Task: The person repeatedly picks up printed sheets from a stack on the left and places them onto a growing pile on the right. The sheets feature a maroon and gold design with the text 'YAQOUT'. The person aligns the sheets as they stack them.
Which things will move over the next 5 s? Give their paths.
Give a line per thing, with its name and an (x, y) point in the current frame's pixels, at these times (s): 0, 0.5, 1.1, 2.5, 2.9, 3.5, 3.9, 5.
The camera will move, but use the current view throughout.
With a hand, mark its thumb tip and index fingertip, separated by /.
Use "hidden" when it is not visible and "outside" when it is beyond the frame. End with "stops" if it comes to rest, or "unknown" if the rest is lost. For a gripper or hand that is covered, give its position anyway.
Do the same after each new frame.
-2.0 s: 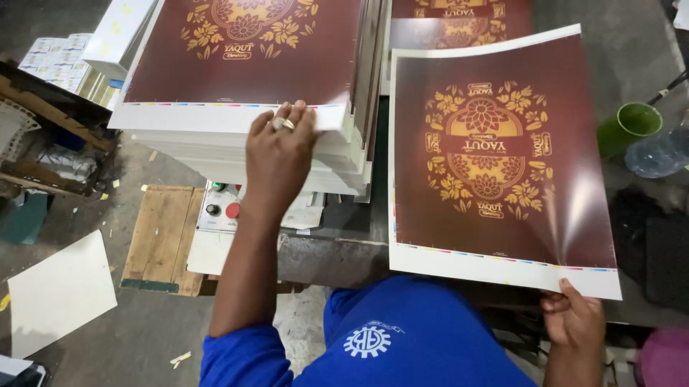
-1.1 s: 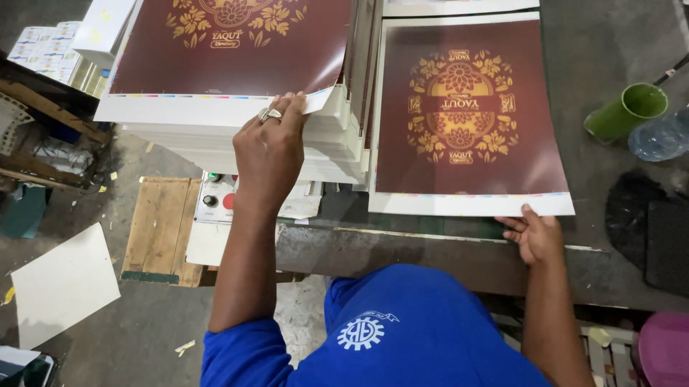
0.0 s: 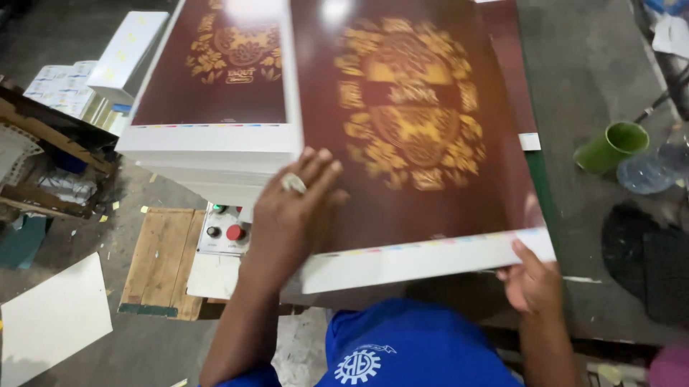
maroon and gold printed sheet: (409, 102) (483, 160) (457, 167) (444, 54) (444, 54) (444, 54) (444, 54) hidden
maroon and gold printed sheet: (235, 43) (235, 43) (243, 70) (429, 120) (489, 144) (459, 168) (454, 136) (450, 57)
maroon and gold printed sheet: hidden hidden hidden (227, 66) (227, 66) (227, 66) (238, 77) (436, 122)
left hand: (348, 203)/(337, 170) (318, 151)/(303, 127) (305, 144)/(299, 136) (322, 193)/(315, 165) (323, 156)/(306, 131) (320, 158)/(297, 128) (276, 138)/(273, 127) (321, 171)/(308, 138)
right hand: (517, 243)/(521, 232) (567, 298)/(566, 294) (543, 272)/(550, 259) (545, 263)/(542, 259) (583, 292)/(585, 281) (546, 275)/(548, 265) (536, 232)/(532, 228) (535, 259)/(535, 248)

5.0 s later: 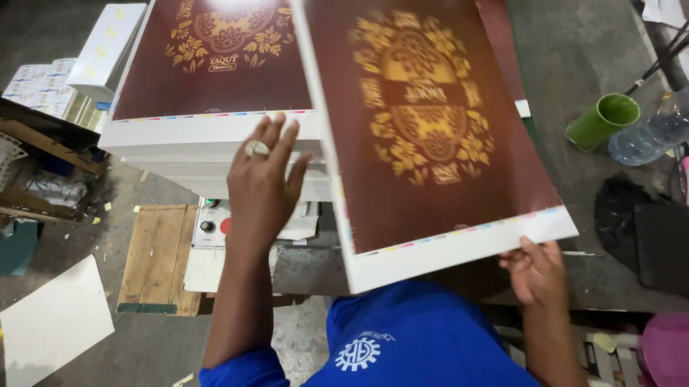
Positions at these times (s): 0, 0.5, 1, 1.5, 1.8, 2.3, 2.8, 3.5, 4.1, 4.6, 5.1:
maroon and gold printed sheet: (420, 99) (479, 160) (442, 149) (440, 96) (440, 96) (440, 96) (440, 96) (440, 96) (440, 96) hidden hidden
maroon and gold printed sheet: (229, 30) (229, 30) (229, 54) (230, 60) (306, 61) (377, 84) (479, 132) (445, 146) (431, 28) stops
maroon and gold printed sheet: hidden hidden hidden hidden (164, 55) (164, 55) (164, 55) (228, 45) (271, 60) (374, 65) (472, 126)
left hand: (308, 157)/(292, 124) (309, 142)/(289, 114) (290, 141)/(285, 121) (281, 151)/(283, 143) (422, 210)/(419, 181) (359, 214)/(341, 168) (311, 142)/(286, 109) (290, 131)/(284, 116) (379, 183)/(366, 177) (436, 277)/(423, 217) (321, 152)/(283, 105)
right hand: (524, 238)/(524, 227) (559, 289)/(562, 282) (521, 263)/(521, 253) (515, 235)/(510, 227) (451, 228)/(439, 200) (498, 214)/(502, 200) (558, 276)/(562, 271) (529, 254)/(532, 244) (485, 230)/(479, 218) (492, 211)/(485, 199) (549, 265)/(551, 261)

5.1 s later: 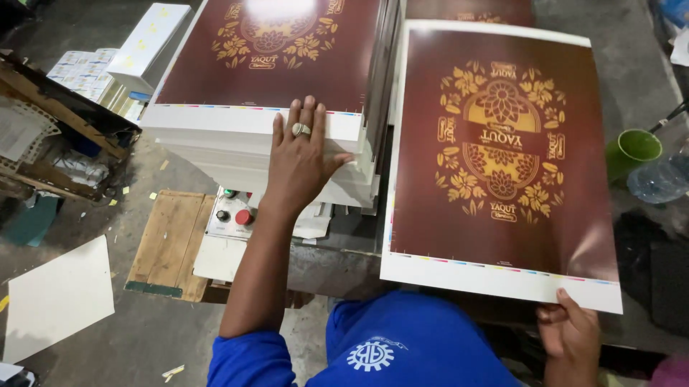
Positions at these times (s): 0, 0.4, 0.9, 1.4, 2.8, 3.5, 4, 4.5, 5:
maroon and gold printed sheet: (502, 142) (487, 173) (469, 152) (473, 34) (473, 34) (473, 34) (473, 34) hidden hidden
maroon and gold printed sheet: (274, 30) (285, 48) (278, 41) (309, 30) (483, 173) (471, 139) (478, 31) stops
maroon and gold printed sheet: hidden hidden hidden (188, 49) (284, 41) (289, 45) (335, 57) (459, 86) (494, 170)
left hand: (349, 152)/(318, 103) (324, 122)/(318, 116) (313, 131)/(315, 116) (362, 166)/(364, 147) (302, 123)/(298, 122) (314, 156)/(314, 140) (420, 210)/(416, 189) (390, 195)/(376, 165) (341, 142)/(323, 113)
right hand: (562, 292)/(565, 289) (551, 306)/(556, 298) (528, 263)/(529, 255) (511, 245)/(502, 233) (563, 307)/(566, 298) (536, 245)/(533, 238) (482, 240)/(473, 220) (541, 242)/(548, 226) (567, 304)/(574, 297)

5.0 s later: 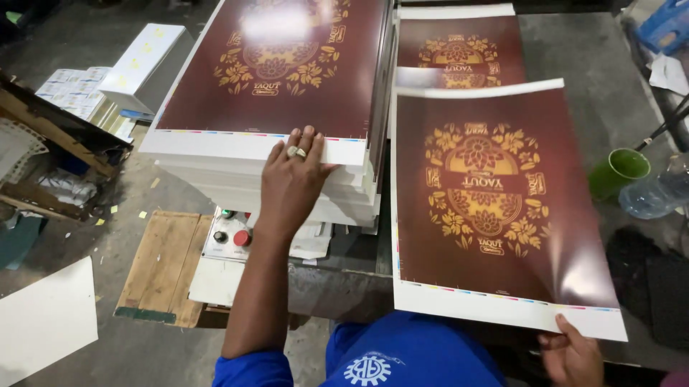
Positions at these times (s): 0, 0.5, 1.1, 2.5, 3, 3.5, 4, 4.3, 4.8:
maroon and gold printed sheet: (484, 185) (474, 193) (465, 145) (468, 143) (468, 143) (468, 143) hidden hidden hidden
maroon and gold printed sheet: (280, 43) (277, 64) (282, 55) (387, 176) (484, 251) (464, 245) (518, 183) stops
maroon and gold printed sheet: hidden hidden hidden (220, 87) (220, 87) (262, 106) (269, 80) (304, 170) (405, 199)
left hand: (335, 160)/(317, 132) (307, 145)/(312, 131) (306, 142)/(308, 133) (399, 268)/(387, 227) (360, 168)/(332, 125) (338, 161)/(326, 134) (315, 170)/(321, 143) (381, 237)/(392, 219) outside/(456, 354)
right hand: (561, 315)/(567, 308) (548, 316)/(555, 308) (523, 245)/(519, 243) (487, 279)/(487, 274) (561, 344)/(564, 327) (546, 295)/(546, 284) (534, 220)/(528, 218) (478, 276)/(471, 258) (522, 312)/(531, 285)

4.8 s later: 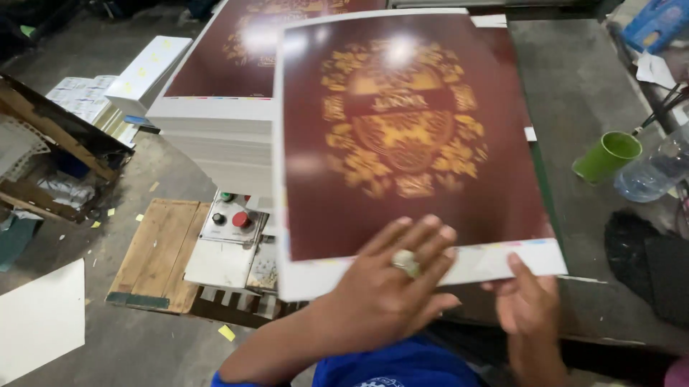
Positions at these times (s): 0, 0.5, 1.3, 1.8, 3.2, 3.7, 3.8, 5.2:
maroon and gold printed sheet: (401, 113) (488, 181) (471, 120) (488, 33) (488, 33) (488, 33) (488, 33) hidden
maroon and gold printed sheet: (253, 38) (253, 38) (297, 31) (383, 49) (476, 155) (477, 121) stops
maroon and gold printed sheet: hidden hidden hidden (220, 32) (303, 58) (320, 52) (336, 60) (485, 202)
left hand: (449, 299)/(448, 249) (356, 132)/(329, 89) (318, 128)/(326, 105) (419, 212)/(427, 189) (339, 148)/(332, 133) (358, 180)/(354, 163) (389, 199)/(384, 179) outside
right hand: (513, 256)/(521, 233) (585, 321)/(596, 304) (539, 200)/(538, 197) (468, 235)/(461, 214) (554, 267)/(559, 258) (518, 256)/(518, 241) (503, 254)/(500, 237) (586, 336)/(590, 322)

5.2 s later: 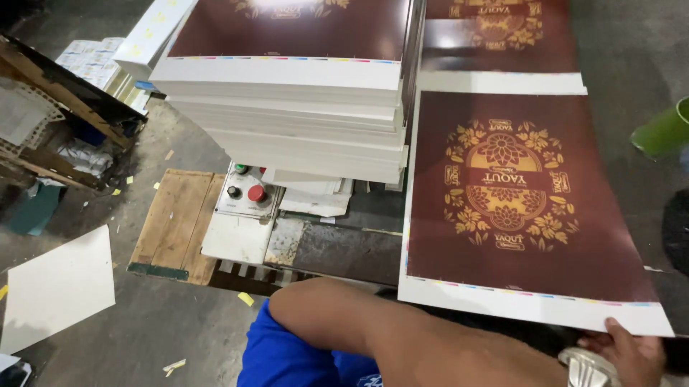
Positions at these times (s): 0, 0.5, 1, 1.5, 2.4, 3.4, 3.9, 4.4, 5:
maroon and gold printed sheet: (504, 183) (501, 141) (539, 52) (539, 52) (539, 52) (539, 52) hidden hidden hidden
maroon and gold printed sheet: (291, 19) (291, 19) (291, 19) (362, 1) (499, 119) (484, 104) (542, 57) stops
maroon and gold printed sheet: hidden hidden hidden outside outside outside (393, 25) (477, 109) (505, 171)
maroon and gold printed sheet: hidden hidden hidden hidden hidden outside outside outside (289, 6)
left hand: outside (475, 330)/(486, 256) (361, 111)/(324, 57) (414, 145)/(412, 124) (349, 105)/(327, 58) (336, 136)/(337, 122) (464, 243)/(468, 212) (357, 142)/(359, 114) (325, 92)/(323, 84)
right hand: (609, 322)/(613, 307) (593, 270)/(600, 258) (566, 213)/(579, 203) (491, 231)/(484, 209) (611, 292)/(615, 282) (559, 205)/(559, 197) (484, 238)/(470, 214) (608, 275)/(612, 262) (611, 311)/(618, 299)

